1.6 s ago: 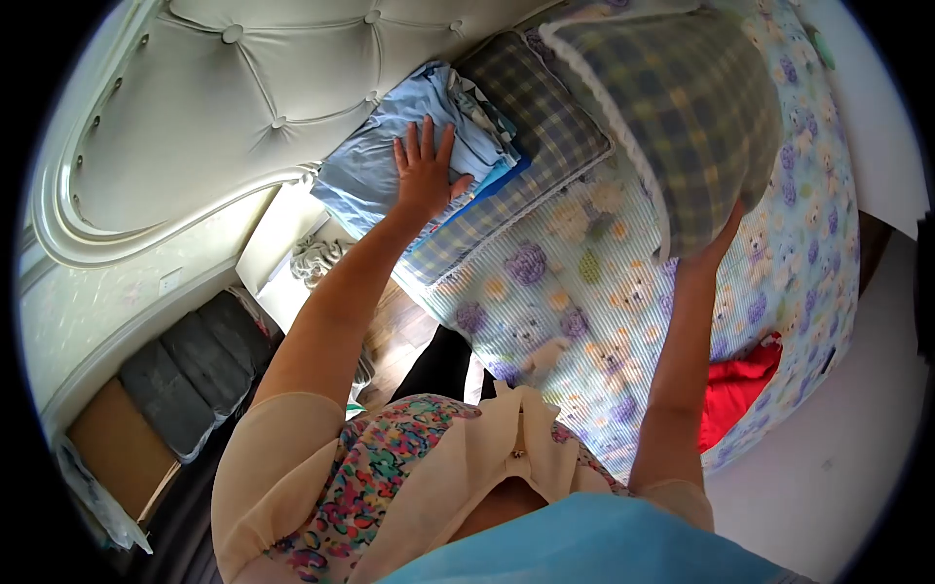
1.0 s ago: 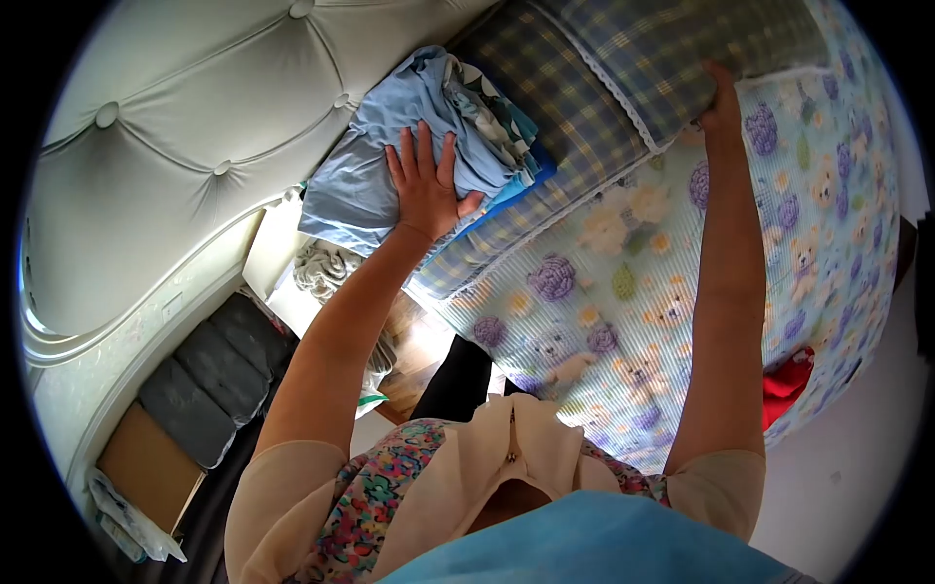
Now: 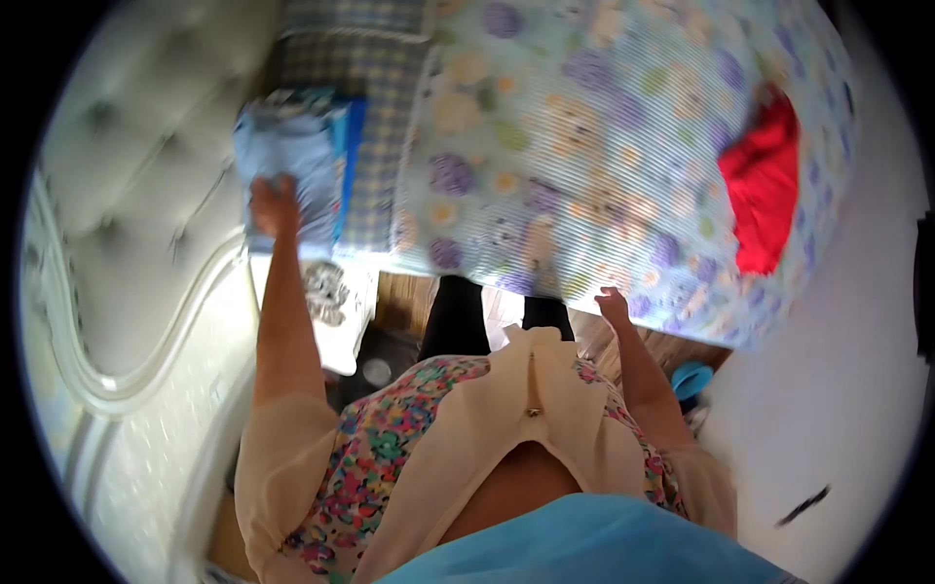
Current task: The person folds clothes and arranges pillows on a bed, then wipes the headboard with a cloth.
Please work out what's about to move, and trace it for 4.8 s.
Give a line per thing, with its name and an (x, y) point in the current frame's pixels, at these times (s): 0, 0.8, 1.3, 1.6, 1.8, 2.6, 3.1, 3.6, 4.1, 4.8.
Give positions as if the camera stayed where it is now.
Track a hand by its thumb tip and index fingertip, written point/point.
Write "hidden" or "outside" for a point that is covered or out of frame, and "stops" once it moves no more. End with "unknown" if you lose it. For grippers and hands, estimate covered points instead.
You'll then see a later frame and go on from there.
red garment: (761, 178) (761, 178) (775, 211) (700, 265) (676, 287) (674, 229) (580, 185) (605, 184) (597, 191) (612, 231)
left hand: (282, 174)/(258, 175) (536, 349)/(530, 332) (571, 316)/(562, 308) (662, 280)/(652, 268) (605, 282)/(599, 269) (569, 234)/(547, 200) (485, 267)/(470, 255) (514, 238)/(493, 203) (504, 226)/(481, 219) (486, 211)/(494, 212)
right hand: (592, 297)/(600, 287) (730, 198)/(760, 187) (759, 194)/(763, 188) (649, 348)/(653, 334) (671, 366)/(672, 357) (735, 329)/(739, 322) (631, 257)/(644, 252) (670, 276)/(673, 282) (631, 265)/(633, 264) (687, 283)/(668, 275)

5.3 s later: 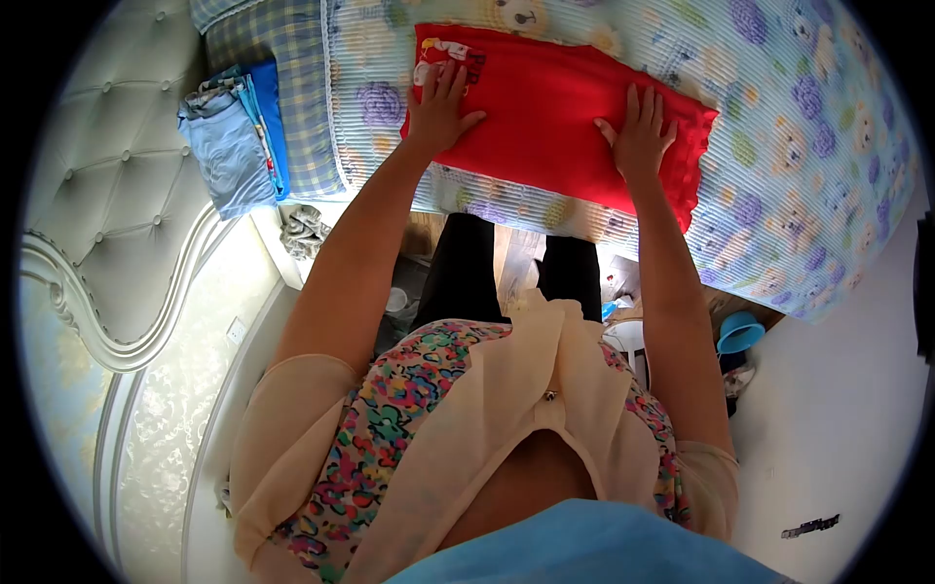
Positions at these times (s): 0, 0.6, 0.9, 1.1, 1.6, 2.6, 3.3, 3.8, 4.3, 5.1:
red garment: (555, 120) (531, 125) (511, 111) (485, 98) (469, 161) hidden (200, 367) stops
left hand: (481, 113)/(463, 70) (446, 72)/(421, 28) (442, 74)/(409, 49) (440, 70)/(405, 55) (438, 120)/(444, 108) (176, 83)/(153, 98) (317, 158)/(314, 132) (376, 283)/(381, 267) (445, 347)/(442, 337) (388, 293)/(390, 287)
right hand: (598, 118)/(633, 87) (676, 94)/(686, 83) (599, 112)/(618, 79) (598, 93)/(616, 64) (607, 174)/(588, 171) (269, 35)/(283, 11) (599, 262)/(611, 250) (520, 291)/(530, 272) (631, 341)/(638, 333) (551, 333)/(556, 317)

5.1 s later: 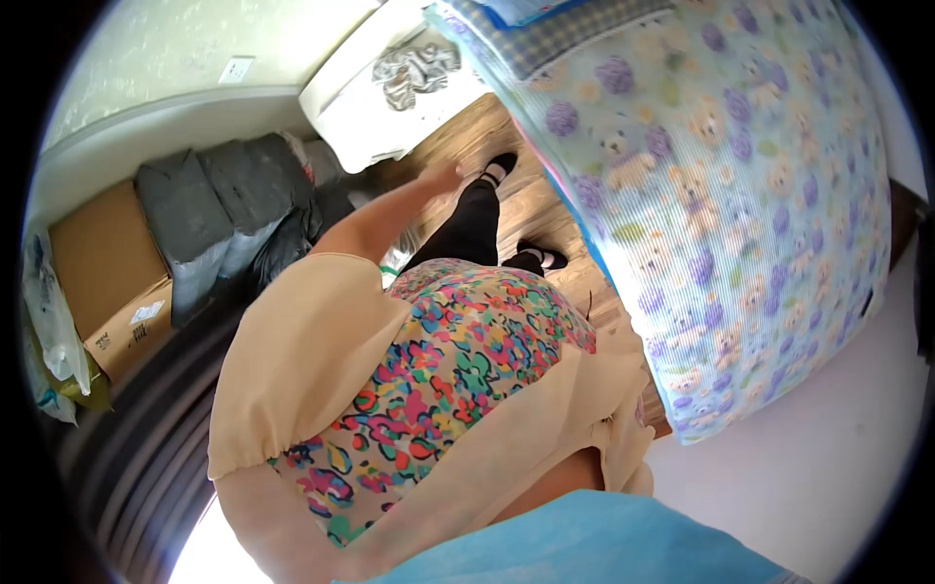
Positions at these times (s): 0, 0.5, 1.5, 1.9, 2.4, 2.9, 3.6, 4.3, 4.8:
gray cleaning cloth: (413, 72) (413, 72) (616, 382) (619, 470) (672, 493) (668, 522) (680, 535) (704, 537) (713, 530)
left hand: (458, 174)/(456, 173) (405, 71)/(405, 50) (599, 378)/(589, 376) (652, 477)/(638, 478) (689, 498)/(680, 496) (687, 530)/(677, 529) (694, 539)/(686, 538) (716, 538)/(710, 537) (723, 532)/(719, 531)
right hand: (572, 308)/(575, 300) (535, 265)/(542, 261) (570, 371)/(573, 364) (576, 451)/(578, 443) (604, 539)/(608, 538) outside outside outside outside

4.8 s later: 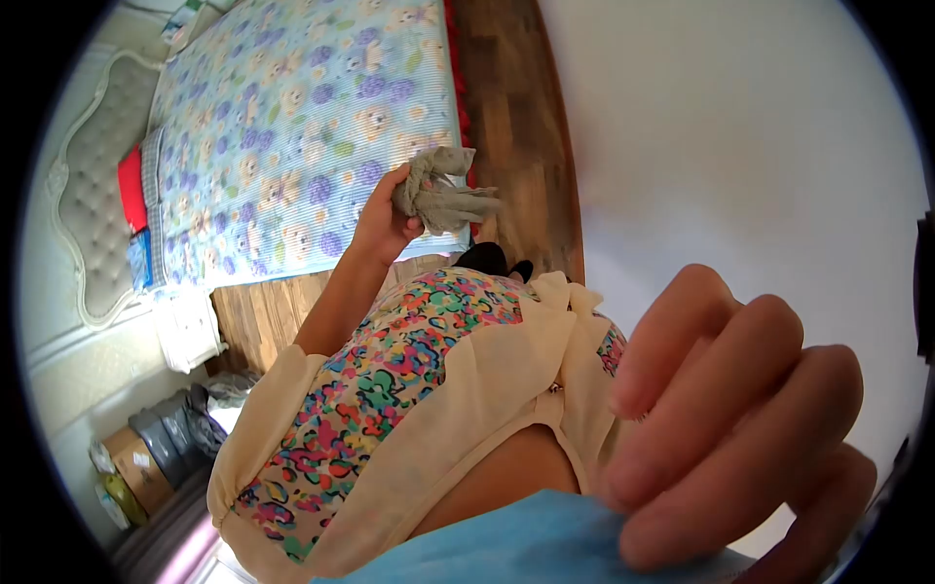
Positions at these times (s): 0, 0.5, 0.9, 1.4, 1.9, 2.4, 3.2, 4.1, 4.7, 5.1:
gray cleaning cloth: (443, 191) (424, 185) (436, 68) outside outside outside hidden hidden outside outside
left hand: (407, 155)/(429, 168) (396, 169)/(413, 173) (376, 60)/(398, 65) outside outside outside unknown
right hand: (754, 469)/(767, 470) (669, 260)/(676, 262) outside unknown

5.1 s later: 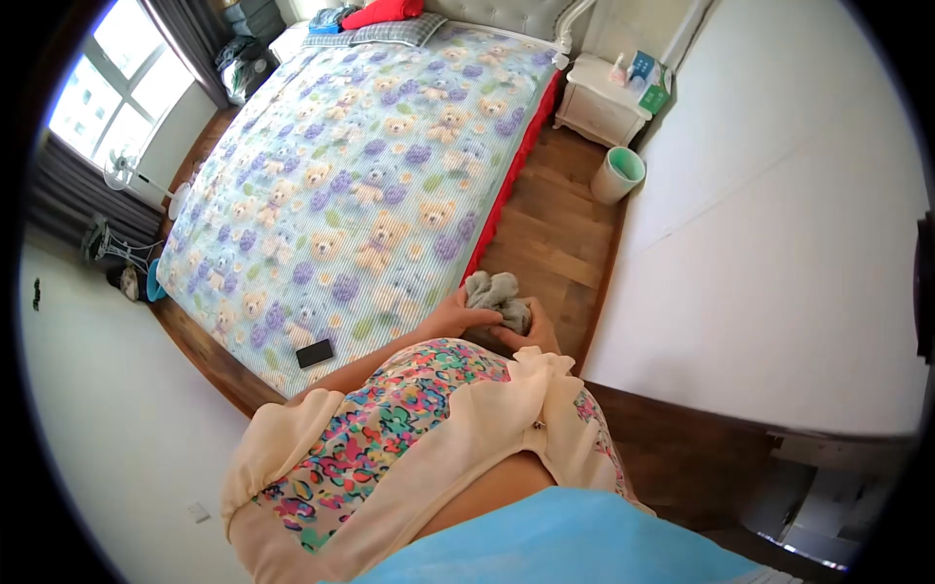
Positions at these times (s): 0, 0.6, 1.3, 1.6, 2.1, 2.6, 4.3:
gray cleaning cloth: (497, 299) (535, 202) (566, 88) (589, 61) (615, 40) outside outside
left hand: (494, 314)/(496, 296) (529, 183)/(525, 183) (542, 66)/(544, 75) (557, 43)/(562, 53) (582, 30)/(584, 36) outside outside
right hand: (493, 332)/(506, 311) (559, 212)/(560, 212) (586, 91)/(576, 90) (609, 56)/(598, 58) (626, 40)/(616, 43) outside outside

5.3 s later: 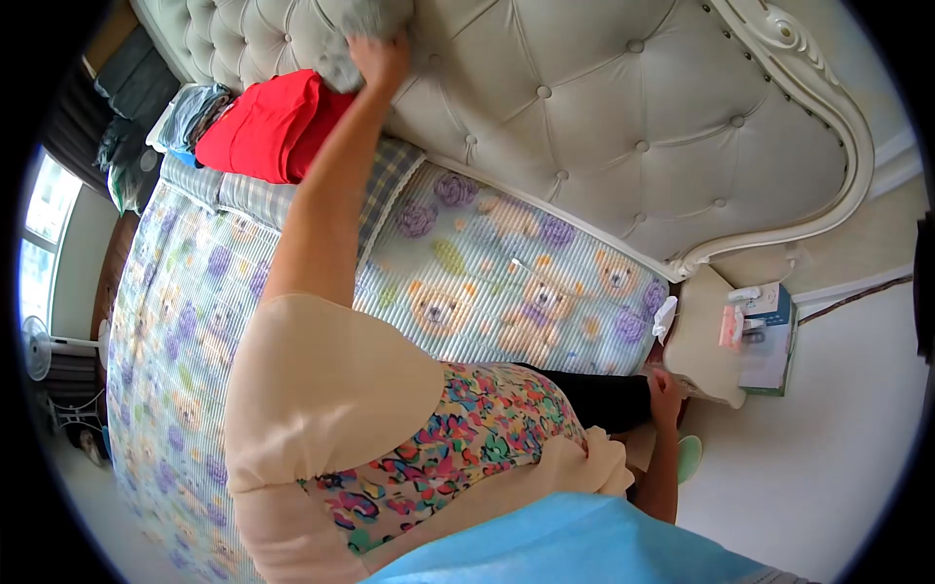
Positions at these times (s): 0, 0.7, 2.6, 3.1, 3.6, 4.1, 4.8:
gray cleaning cloth: (365, 26) (439, 46) (330, 49) (398, 84) (459, 190) (461, 143) (467, 45)
left hand: (399, 32)/(371, 24) (461, 62)/(439, 48) outside (360, 25)/(349, 20) (452, 183)/(446, 166) unknown
right hand: (652, 380)/(656, 374) (658, 380)/(661, 378) (666, 397)/(670, 399) stops

